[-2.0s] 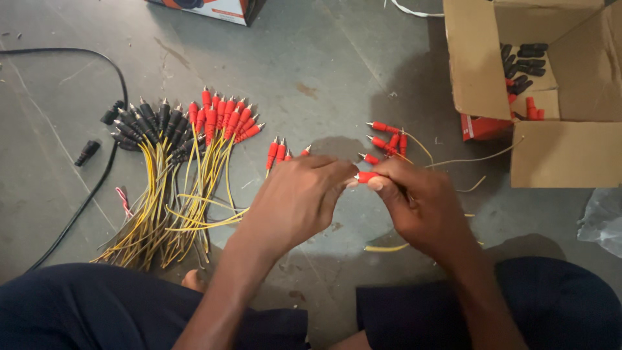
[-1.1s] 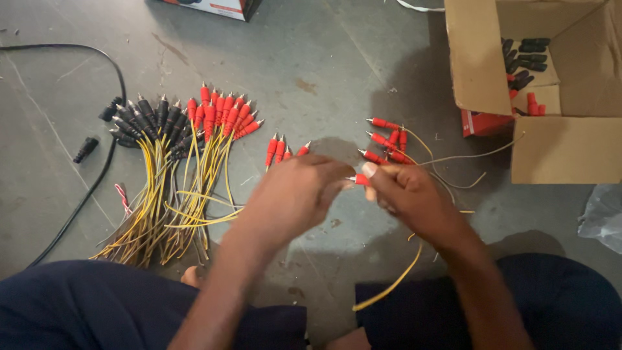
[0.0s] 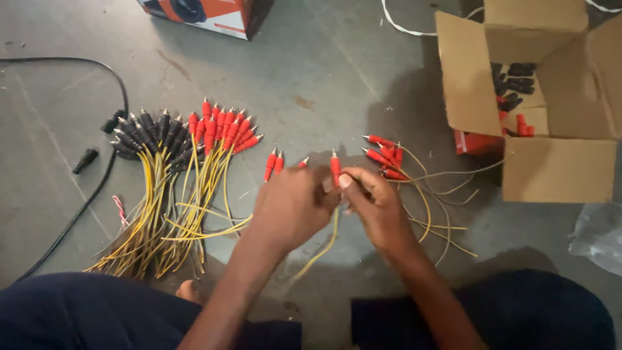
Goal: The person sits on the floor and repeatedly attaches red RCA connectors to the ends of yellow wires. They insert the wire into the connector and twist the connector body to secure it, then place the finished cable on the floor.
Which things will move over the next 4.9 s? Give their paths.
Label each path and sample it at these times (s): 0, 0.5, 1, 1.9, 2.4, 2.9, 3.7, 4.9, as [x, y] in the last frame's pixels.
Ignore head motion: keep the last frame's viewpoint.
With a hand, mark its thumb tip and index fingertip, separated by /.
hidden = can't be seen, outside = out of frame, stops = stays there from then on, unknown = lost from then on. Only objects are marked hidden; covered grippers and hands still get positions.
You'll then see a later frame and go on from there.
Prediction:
red RCA connector with yellow wire: [336, 170] [353, 186] [358, 190] [357, 183] [358, 184] [360, 180] [366, 186] [351, 176]
left hand: [338, 194]/[326, 188] [340, 176]/[334, 171] [346, 184]/[339, 189] [342, 164]/[325, 194] [341, 165]/[324, 192] [327, 148]/[321, 179] [330, 152]/[333, 173] [347, 163]/[358, 165]
right hand: [347, 182]/[337, 180] [375, 180]/[361, 196] [367, 179]/[358, 205] [353, 193]/[361, 176] [352, 194]/[358, 178] [359, 189]/[359, 170] [355, 190]/[354, 180] [362, 186]/[361, 183]

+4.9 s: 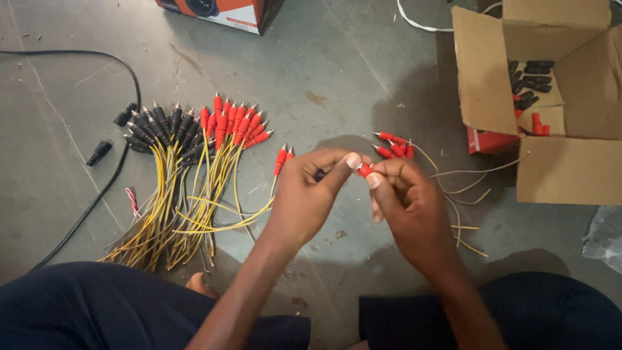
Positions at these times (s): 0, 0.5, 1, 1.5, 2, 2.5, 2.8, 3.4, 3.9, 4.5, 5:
red RCA connector with yellow wire: [365, 171] [367, 170] [364, 172] [366, 167] [376, 169] [365, 188] [359, 195] [369, 190] [368, 192] [363, 190] [370, 195]
left hand: [358, 158]/[368, 160] [355, 154]/[363, 158] [355, 158]/[361, 164] [348, 148]/[360, 159] [361, 170]/[371, 161] [362, 195]/[359, 194] [356, 200]/[356, 197] [360, 199]/[363, 189] [363, 191]/[359, 203] [358, 196]/[358, 191] [347, 208]/[365, 187]
right hand: [372, 182]/[370, 179] [371, 181]/[361, 186] [379, 175]/[369, 209] [367, 179]/[356, 180] [391, 166]/[384, 155] [380, 189]/[373, 179] [371, 196]/[371, 194] [380, 180]/[380, 210] [381, 196]/[374, 182] [373, 192]/[372, 196] [381, 188]/[386, 213]

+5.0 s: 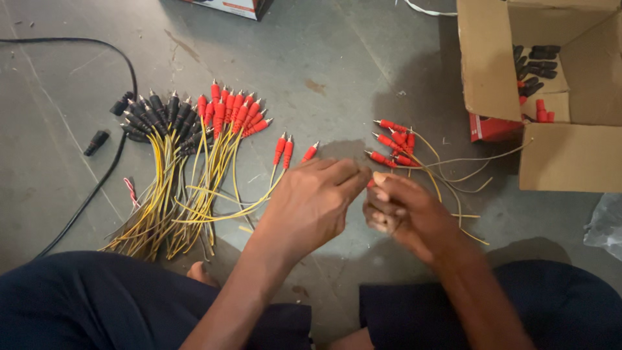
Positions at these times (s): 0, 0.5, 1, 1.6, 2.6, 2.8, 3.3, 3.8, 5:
red RCA connector with yellow wire: [370, 183] [363, 173] [356, 187] [374, 175] [375, 180] [377, 161] [409, 138] hidden hidden
red RCA connector with yellow wire: [310, 153] [310, 153] [310, 153] [310, 153] [310, 153] [310, 153] [306, 148] [356, 168] [371, 169]
left hand: [347, 196]/[365, 175] [351, 177]/[351, 183] [352, 193]/[348, 195] [370, 182]/[368, 173] [361, 207]/[373, 191] [355, 191]/[358, 183] [295, 165]/[293, 159] [336, 188]/[335, 176] [360, 164]/[349, 187]
right hand: [382, 175]/[387, 201] [371, 179]/[364, 175] [366, 188]/[368, 201] [394, 159]/[391, 191] [381, 161]/[375, 170] [372, 169]/[368, 160] [424, 145]/[427, 134] [372, 161]/[372, 172] [389, 158]/[376, 175]

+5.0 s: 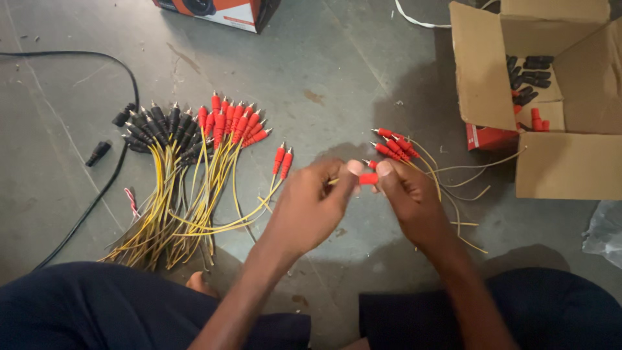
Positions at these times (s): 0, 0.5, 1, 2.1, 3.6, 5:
red RCA connector with yellow wire: [367, 179] [368, 184] [359, 181] [338, 181] [368, 178] [372, 183]
left hand: [357, 174]/[347, 196] [366, 177]/[347, 197] [358, 169]/[346, 206] [356, 181]/[358, 180] [351, 189]/[361, 171] [345, 193]/[363, 175]
right hand: [386, 167]/[373, 184] [381, 173]/[376, 190] [391, 169]/[385, 186] [398, 160]/[385, 166] [391, 177]/[383, 185] [383, 163]/[389, 194]

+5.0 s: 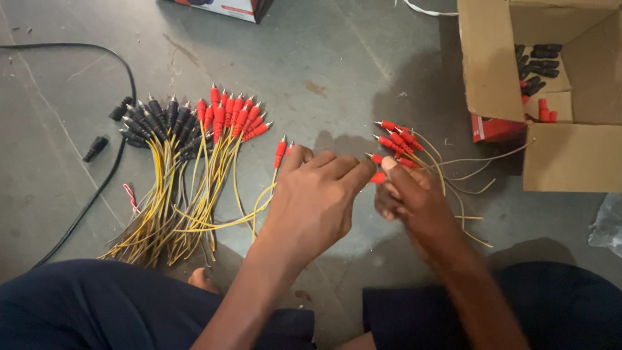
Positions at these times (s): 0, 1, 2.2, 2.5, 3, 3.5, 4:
red RCA connector with yellow wire: [290, 151] [290, 151] [359, 172] [370, 171] [377, 172] [367, 176] [366, 178]
left hand: [349, 187]/[367, 169] [353, 168]/[338, 164] [335, 175]/[332, 166] [357, 175]/[351, 173] [368, 176]/[354, 192] [351, 165]/[345, 196] [360, 163]/[354, 199]
right hand: [387, 157]/[394, 189] [472, 128]/[471, 132] [369, 162]/[374, 184] [382, 154]/[383, 185] [385, 154]/[379, 176] [381, 167]/[380, 173] [382, 166]/[382, 172]

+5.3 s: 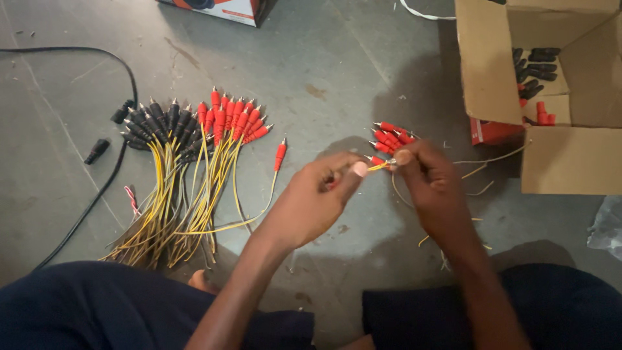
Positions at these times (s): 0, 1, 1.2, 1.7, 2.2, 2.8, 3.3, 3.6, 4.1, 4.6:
red RCA connector with yellow wire: [333, 183] [363, 173] [367, 175] [370, 173] [372, 179] [372, 178] [371, 183] [367, 176] [374, 184] [362, 174]
left hand: [366, 174]/[368, 179] [358, 186]/[366, 156] [360, 183]/[366, 165] [358, 183]/[365, 167] [360, 187]/[365, 171] [356, 185]/[364, 169] [353, 189]/[363, 175] [358, 184]/[359, 176] [361, 193]/[362, 184] [356, 184]/[350, 181]
right hand: [399, 156]/[394, 166] [387, 164]/[384, 162] [384, 168]/[383, 176] [396, 172]/[385, 183] [392, 171]/[389, 192] [380, 162]/[384, 192] [376, 166]/[380, 192] [380, 169]/[386, 188] [377, 170]/[386, 190] [377, 163]/[367, 186]

